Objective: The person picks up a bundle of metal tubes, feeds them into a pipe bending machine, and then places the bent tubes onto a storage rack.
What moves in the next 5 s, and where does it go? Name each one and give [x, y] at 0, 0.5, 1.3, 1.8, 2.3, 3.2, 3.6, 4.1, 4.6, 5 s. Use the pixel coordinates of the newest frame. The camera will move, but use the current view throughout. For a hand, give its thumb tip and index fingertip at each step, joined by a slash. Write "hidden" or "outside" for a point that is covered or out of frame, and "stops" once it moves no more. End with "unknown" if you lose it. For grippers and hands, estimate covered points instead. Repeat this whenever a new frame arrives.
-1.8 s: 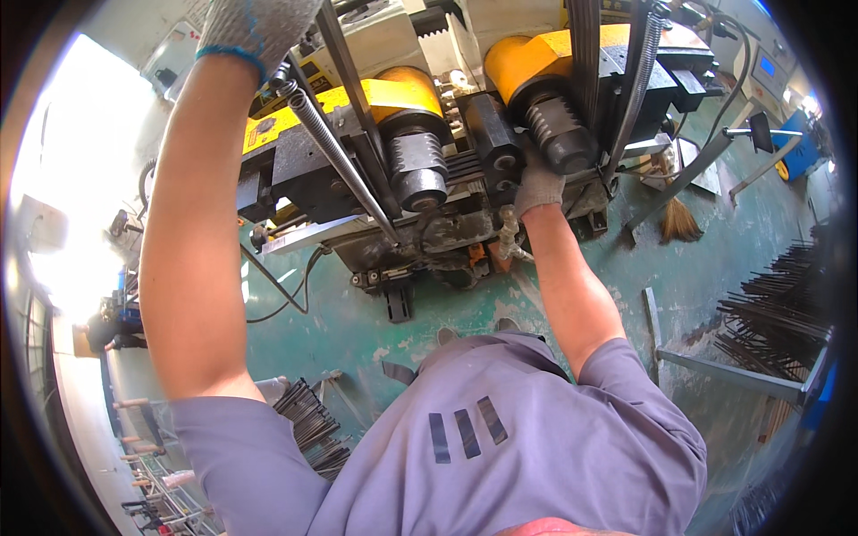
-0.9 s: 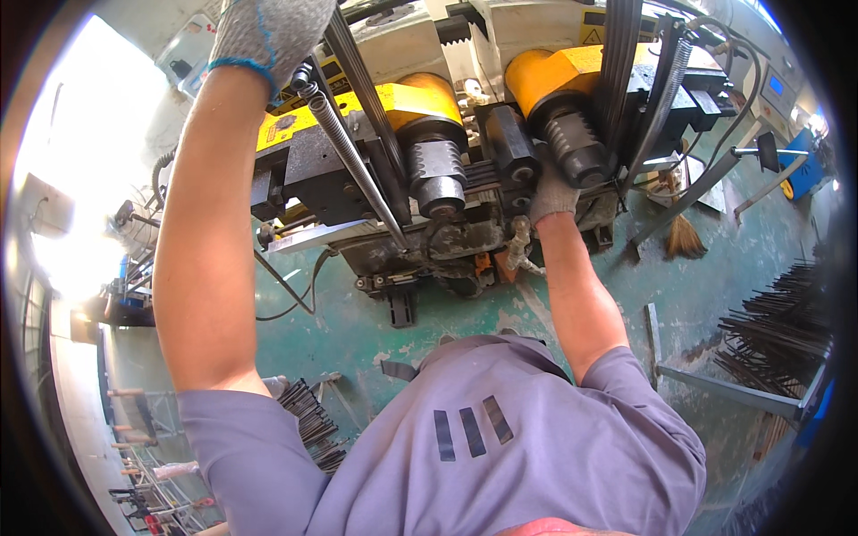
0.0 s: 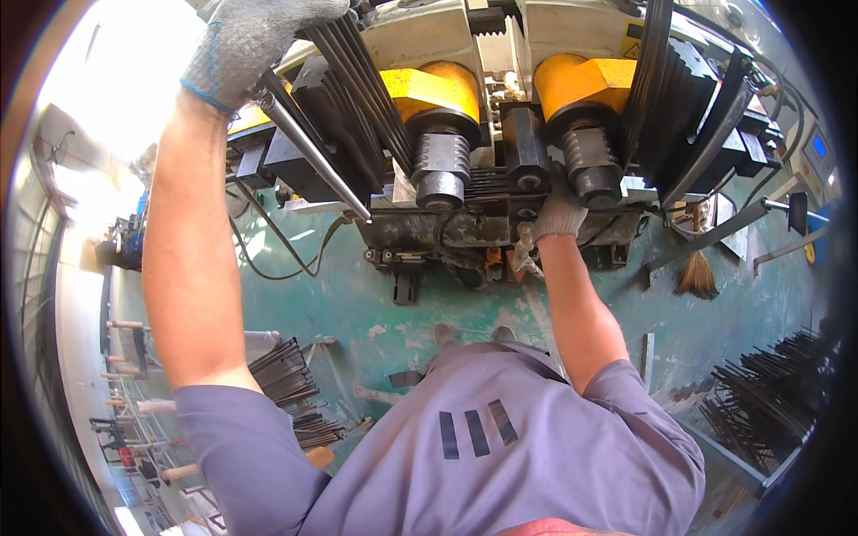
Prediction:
bundle of metal tubes: [488, 181] [488, 185] [328, 438] outside hidden hidden hidden hidden hidden hidden
left hand: outside [353, 2]/outside [234, 520]/[226, 519] outside outside outside [304, 504]/[306, 500] [302, 486]/[307, 484] [314, 485]/[318, 482] [305, 475]/[309, 472]
right hand: [551, 165]/[553, 160] [534, 182]/[551, 165] [340, 289]/[351, 271] [177, 516]/[173, 508] unknown

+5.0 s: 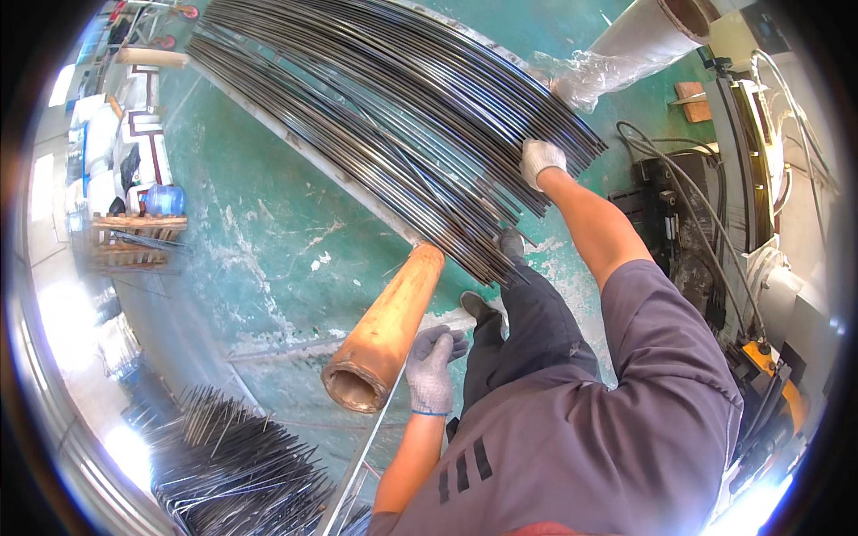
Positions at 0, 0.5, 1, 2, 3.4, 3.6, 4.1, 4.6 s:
bundle of metal tubes: [422, 91] [410, 87] [493, 215] [677, 387] [748, 365] [752, 366] [755, 361] [760, 367]
left hand: [446, 339]/[448, 330] [478, 322]/[477, 313] [480, 228]/[496, 234] [738, 395]/[741, 385] [802, 276]/[799, 280] [807, 255]/[804, 263] [806, 261]/[805, 269] [799, 325]/[796, 326]
right hand: [531, 162]/[534, 158] [515, 152]/[528, 149] [603, 377]/[614, 378] [670, 451]/[675, 439] [734, 404]/[735, 399] [741, 414]/[740, 408] [710, 429]/[707, 419] [702, 415]/[697, 409]

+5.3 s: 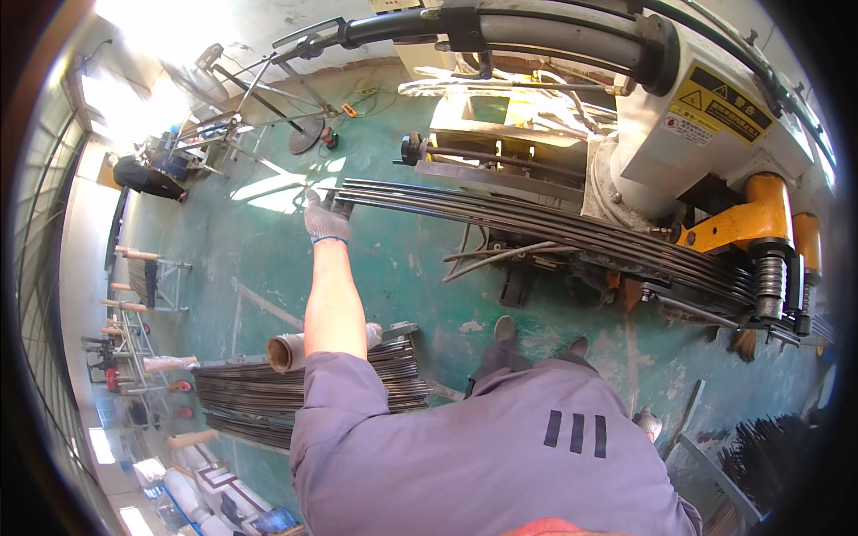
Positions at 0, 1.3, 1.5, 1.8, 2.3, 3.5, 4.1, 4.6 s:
bundle of metal tubes: [617, 244] [663, 266] [653, 291] [648, 289] [661, 251] [726, 263] [734, 269] [738, 268]
left hand: [311, 190]/[325, 183] [332, 206]/[355, 195] [432, 244]/[452, 236] [585, 299]/[592, 290] [563, 274]/[577, 272] [705, 156]/[667, 140] unknown
right hand: [649, 404]/[643, 409] [652, 380]/[648, 386] [656, 383]/[652, 390] [680, 362]/[676, 367] [672, 384]/[667, 389] [777, 302]/[765, 289] [781, 283]/[776, 273] [785, 283]/[783, 272]

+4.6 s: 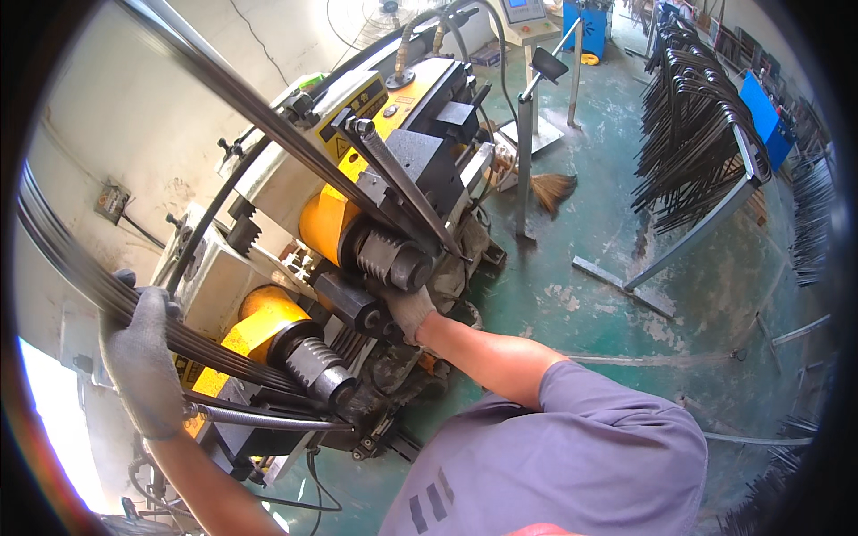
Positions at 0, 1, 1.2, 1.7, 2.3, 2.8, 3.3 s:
bundle of metal tubes: [349, 344] [347, 343] [348, 344] [362, 345] [361, 343] [369, 345] [423, 336]
left hand: [147, 294]/[135, 276] [152, 298]/[141, 277] [150, 292]/[140, 274] [113, 297]/[104, 286] [124, 290]/[114, 286] [133, 295]/[127, 292] [199, 502]/[194, 500]
right hand: [369, 282]/[371, 268] [370, 279]/[373, 264] [370, 280]/[372, 265] [386, 292]/[377, 284] [383, 287]/[380, 277] [386, 289]/[383, 277] [438, 284]/[432, 263]

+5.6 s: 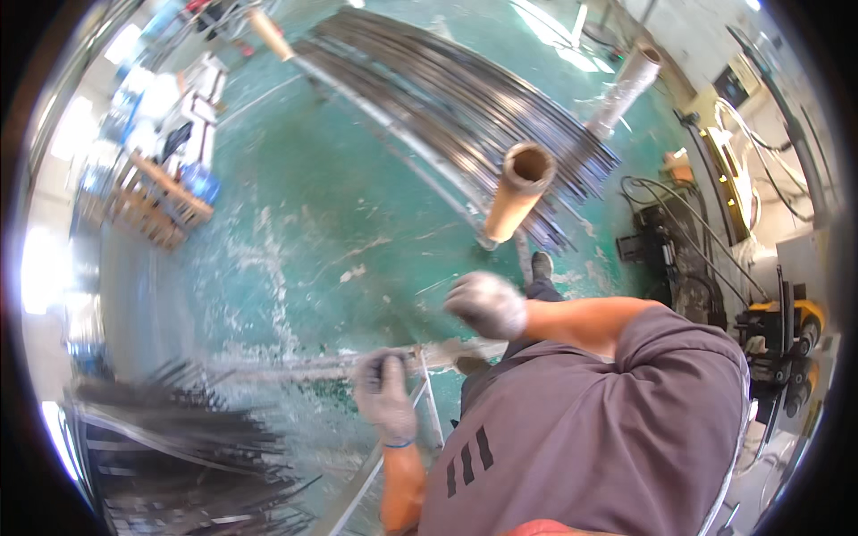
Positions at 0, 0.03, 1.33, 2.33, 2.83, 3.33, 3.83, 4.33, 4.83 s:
bundle of metal tubes: hidden hidden [480, 125] [557, 172] [613, 246] [764, 293] [787, 300] [780, 305] [784, 309]
left hand: [392, 361]/[392, 354] [390, 344]/[391, 337] [518, 122]/[515, 115] [546, 187]/[547, 195] [623, 222]/[627, 225] [767, 225]/[766, 223] [763, 163]/[763, 166] [774, 212]/[774, 222] [758, 174]/[761, 185]
right hand: [464, 315]/[454, 310] [498, 287]/[489, 282] [556, 194]/[563, 192] [642, 315]/[652, 321] [683, 405]/[686, 406] [743, 383]/[744, 369] [778, 378]/[776, 376] [776, 350]/[774, 352] [776, 357]/[770, 353]

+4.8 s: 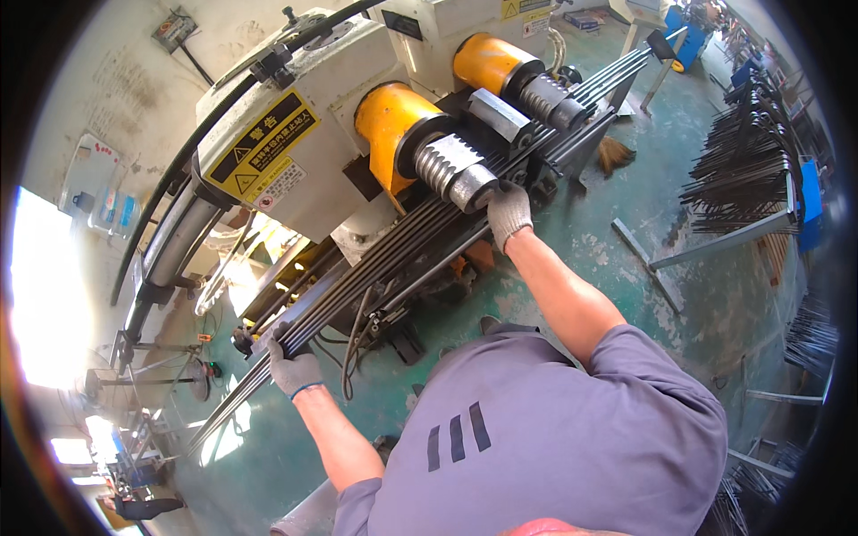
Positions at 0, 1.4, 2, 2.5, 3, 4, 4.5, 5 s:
bundle of metal tubes: [422, 225] [342, 298] [314, 322] [388, 264] [433, 257] [418, 218] [461, 171] [477, 164]
left hand: [267, 341]/[275, 328] [234, 401]/[237, 381] [210, 420]/[215, 405] [210, 430]/[213, 412] [355, 380]/[354, 368] [321, 343]/[339, 326] [270, 337]/[280, 313] [159, 248]/[156, 248]
right hand: [488, 179]/[483, 187] [551, 261]/[554, 269] [569, 308]/[569, 318] [532, 306]/[536, 309] [540, 273]/[545, 278] [542, 202]/[537, 195] [521, 152]/[511, 148] [522, 136]/[507, 136]

